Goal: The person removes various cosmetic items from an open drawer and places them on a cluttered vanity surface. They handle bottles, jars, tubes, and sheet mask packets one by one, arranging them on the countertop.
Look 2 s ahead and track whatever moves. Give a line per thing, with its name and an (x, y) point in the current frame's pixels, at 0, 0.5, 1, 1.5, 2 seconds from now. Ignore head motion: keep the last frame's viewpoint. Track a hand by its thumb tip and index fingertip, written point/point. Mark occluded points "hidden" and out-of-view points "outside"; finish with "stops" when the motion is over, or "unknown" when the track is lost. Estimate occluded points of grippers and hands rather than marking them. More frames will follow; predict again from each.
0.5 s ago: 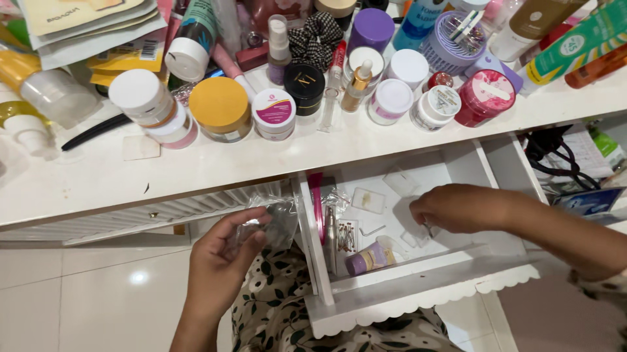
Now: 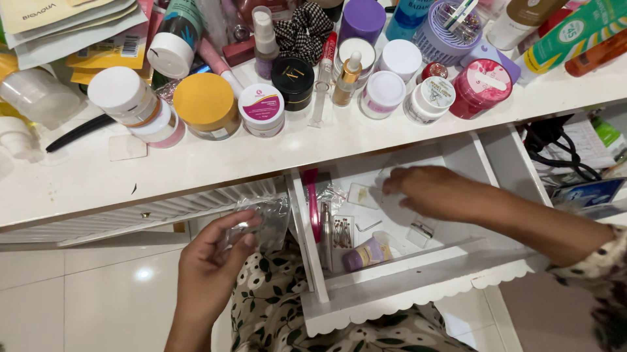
clear plastic case lid: (388, 179) (389, 170) (384, 172) (358, 193) (364, 192)
right hand: (405, 206)/(384, 191) (395, 180)/(385, 159) (389, 183)/(378, 166) (364, 212)/(347, 181) (368, 210)/(355, 183)

